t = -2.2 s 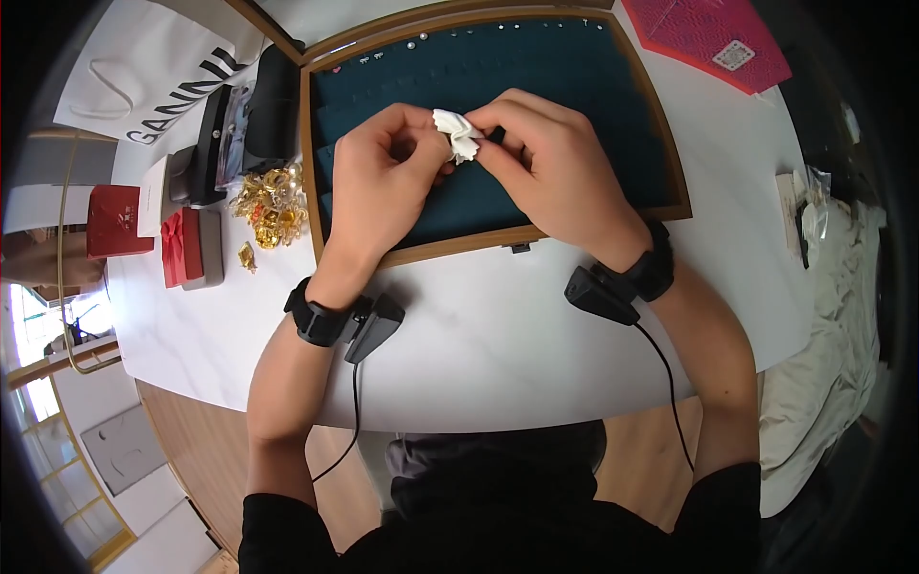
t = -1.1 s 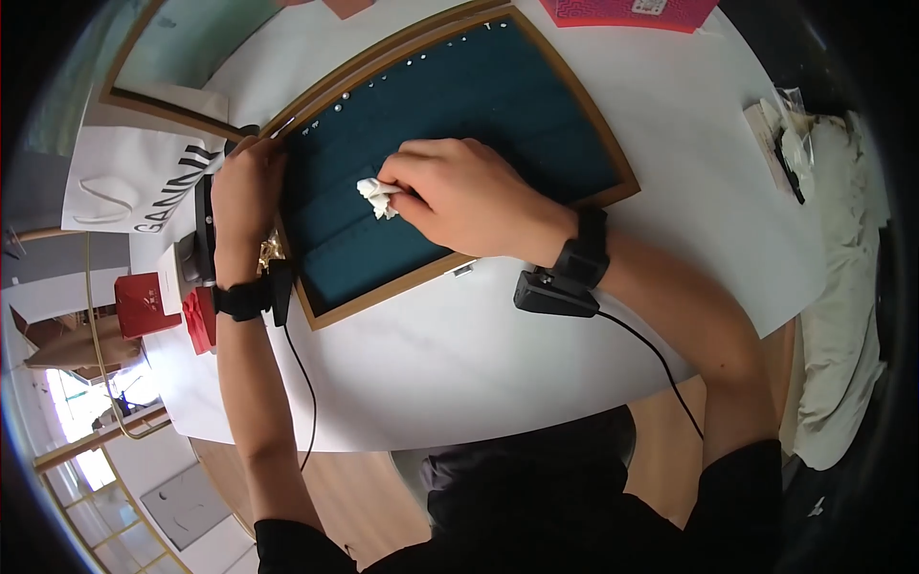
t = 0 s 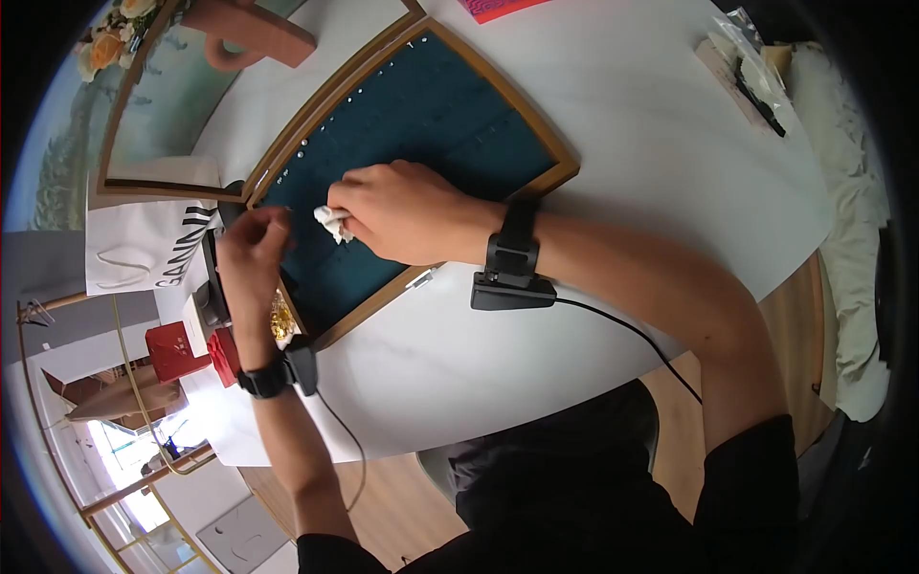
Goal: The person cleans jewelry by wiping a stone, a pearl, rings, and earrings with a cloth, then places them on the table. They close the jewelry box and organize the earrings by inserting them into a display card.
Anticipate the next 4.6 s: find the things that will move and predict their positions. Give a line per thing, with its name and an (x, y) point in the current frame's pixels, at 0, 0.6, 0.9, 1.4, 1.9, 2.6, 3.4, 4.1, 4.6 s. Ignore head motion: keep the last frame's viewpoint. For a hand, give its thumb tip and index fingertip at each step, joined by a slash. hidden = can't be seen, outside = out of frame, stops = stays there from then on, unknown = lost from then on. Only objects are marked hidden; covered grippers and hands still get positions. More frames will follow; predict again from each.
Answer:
white polishing cloth: (332, 222) (339, 222) (339, 224) (342, 217) (333, 224) (338, 232) (338, 228) (350, 229) (349, 232)
left hand: (282, 211)/(284, 216) (343, 230)/(344, 227) (345, 233)/(353, 227) (343, 235)/(350, 230) (335, 226)/(342, 221) (340, 233)/(344, 220) (344, 234)/(351, 230) (245, 279)/(245, 277) (233, 297)/(229, 290)
right hand: (352, 221)/(354, 216) (358, 228)/(365, 215) (357, 229)/(365, 216) (357, 222)/(354, 209) (343, 224)/(338, 215) (342, 231)/(345, 222) (344, 228)/(328, 221) (353, 230)/(343, 221) (348, 234)/(346, 229)

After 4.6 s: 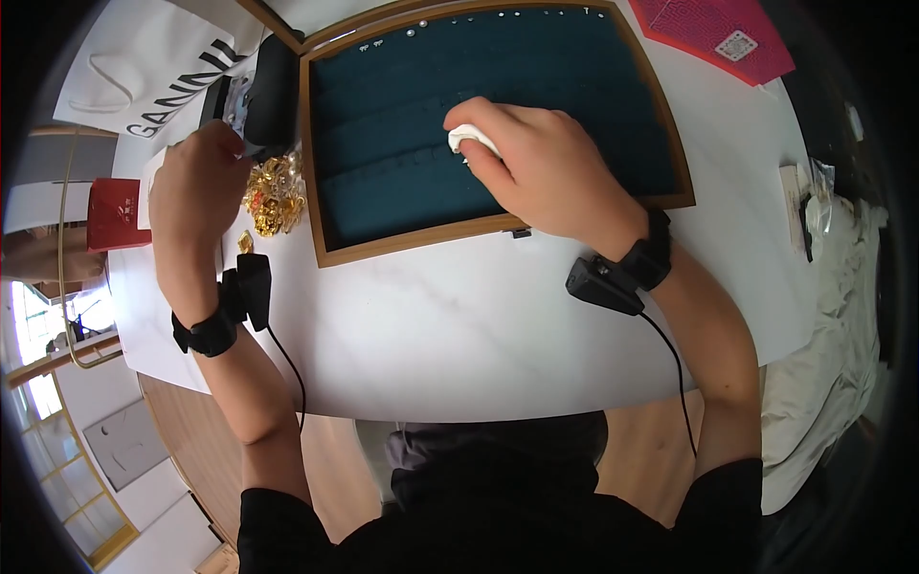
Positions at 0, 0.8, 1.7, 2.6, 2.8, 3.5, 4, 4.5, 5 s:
left hand: (236, 157)/(234, 147) (366, 45)/(366, 40) (427, 128)/(425, 113) (442, 150)/(451, 116) (446, 153)/(456, 112) (442, 145)/(456, 117) (437, 138)/(444, 114) (447, 139)/(450, 117) (452, 140)/(452, 124)
right hand: (469, 141)/(466, 133) (481, 156)/(475, 139) (471, 147)/(479, 134) (460, 137)/(482, 126) (464, 139)/(483, 126) (468, 134)/(482, 130) (464, 139)/(472, 130) (466, 133)/(471, 122) (467, 125)/(476, 116)

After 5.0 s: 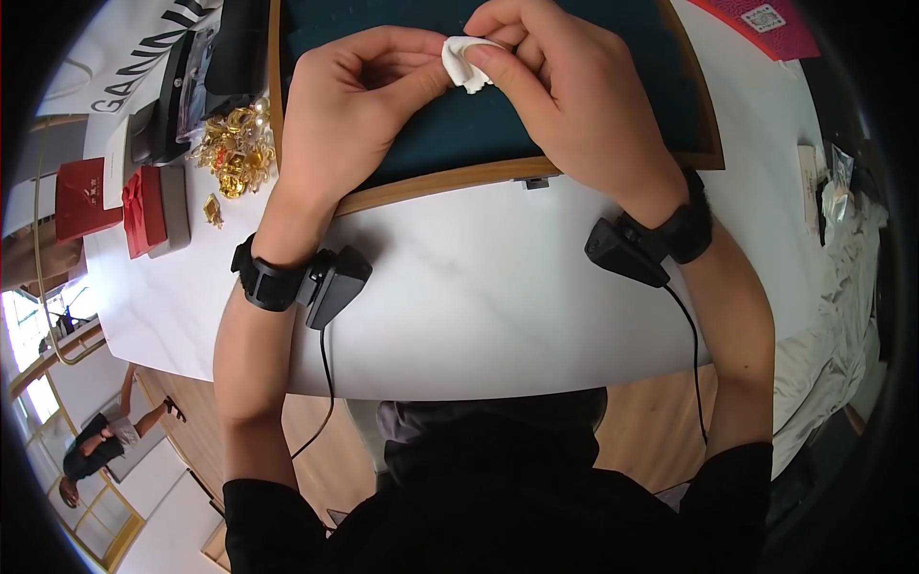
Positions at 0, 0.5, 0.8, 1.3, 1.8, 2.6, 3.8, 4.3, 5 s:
white polishing cloth: (465, 62) (468, 43) (466, 33) (464, 69) (465, 65) (485, 84) (475, 77) hidden hidden
left hand: (455, 69)/(453, 52) (426, 54)/(441, 41) (437, 61)/(446, 33) (444, 75)/(454, 32) (450, 71)/(454, 37) (455, 82)/(464, 59) (203, 101)/(202, 88) outside outside
right hand: (477, 48)/(488, 39) (490, 38)/(502, 23) (498, 33)/(482, 7) (473, 75)/(463, 58) (478, 64)/(466, 49) (482, 84)/(505, 77) (485, 87)/(499, 76) (492, 87)/(509, 77) (481, 94)/(502, 78)

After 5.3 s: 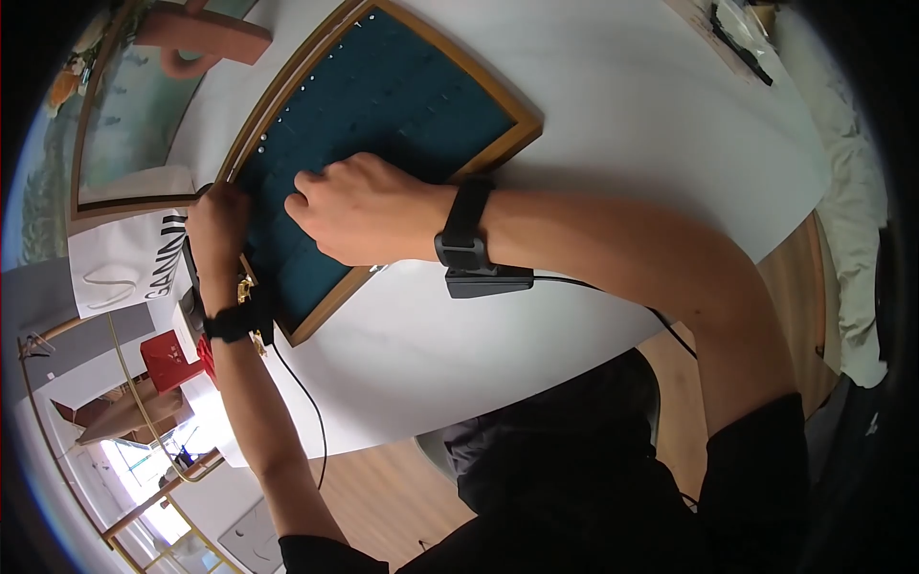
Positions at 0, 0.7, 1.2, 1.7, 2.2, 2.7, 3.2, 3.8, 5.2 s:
white polishing cloth: hidden (311, 201) (286, 185) (280, 209) (290, 230) (290, 226) (298, 230) (293, 219) (301, 216)
left hand: (236, 195)/(231, 194) (300, 208)/(300, 198) (290, 213)/(291, 201) (307, 215)/(303, 203) (310, 220)/(291, 200) (293, 221)/(288, 200) (292, 227)/(293, 204) (291, 218)/(285, 199) (292, 215)/(284, 199)
right hand: (334, 224)/(332, 208) (283, 201)/(299, 183) (280, 183)/(289, 177) (282, 208)/(291, 197) (299, 221)/(293, 217) (310, 217)/(304, 220) (310, 223)/(308, 216) (306, 218)/(305, 209) (309, 218)/(311, 209)

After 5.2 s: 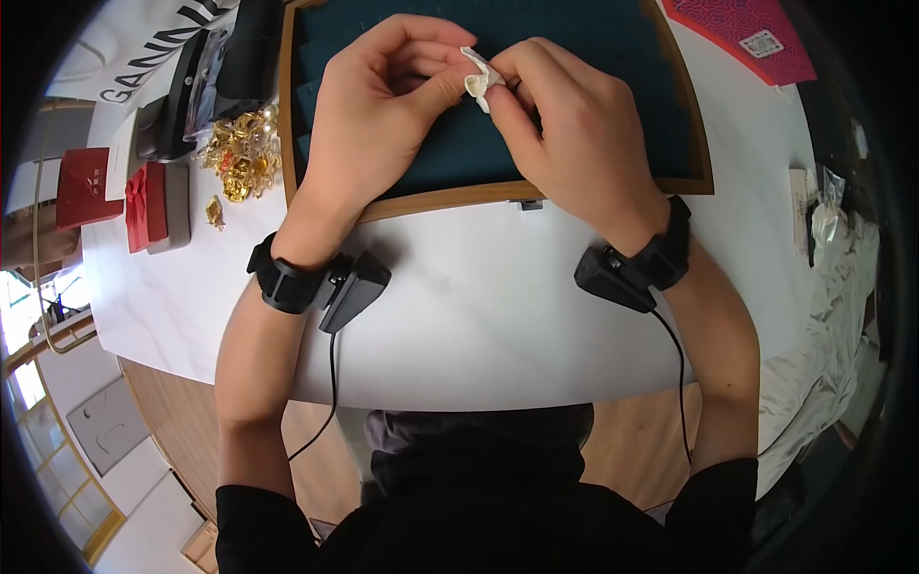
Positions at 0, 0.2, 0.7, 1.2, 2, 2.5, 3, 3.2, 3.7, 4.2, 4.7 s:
white polishing cloth: (480, 79) (482, 88) (478, 76) (453, 96) (441, 102) (454, 98) stops
left hand: (469, 68)/(469, 43) (476, 73)/(483, 60) (467, 67)/(463, 36) (387, 61)/(399, 32) (313, 66)/(316, 41) outside outside outside outside outside outside
right hand: (489, 90)/(505, 84) (486, 90)/(505, 89) (493, 84)/(505, 79) (479, 100)/(485, 92) (484, 124)/(486, 111) (492, 125)/(500, 123) (491, 124)/(496, 120) (492, 122)/(499, 121) (485, 121)/(496, 121) (493, 127)/(499, 119) (492, 125)/(492, 116)

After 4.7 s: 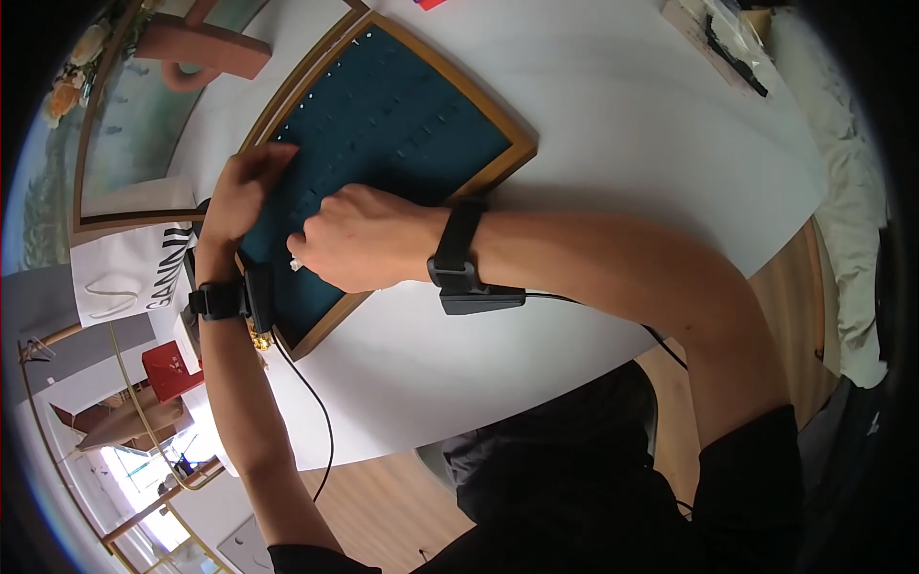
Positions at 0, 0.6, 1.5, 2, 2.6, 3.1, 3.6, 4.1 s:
left hand: (277, 169)/(291, 153) (303, 143)/(321, 111) (304, 138)/(322, 111) (336, 125)/(328, 117) (361, 104)/(332, 114) (359, 101)/(346, 84) (366, 98)/(339, 97) (376, 83)/(325, 114)

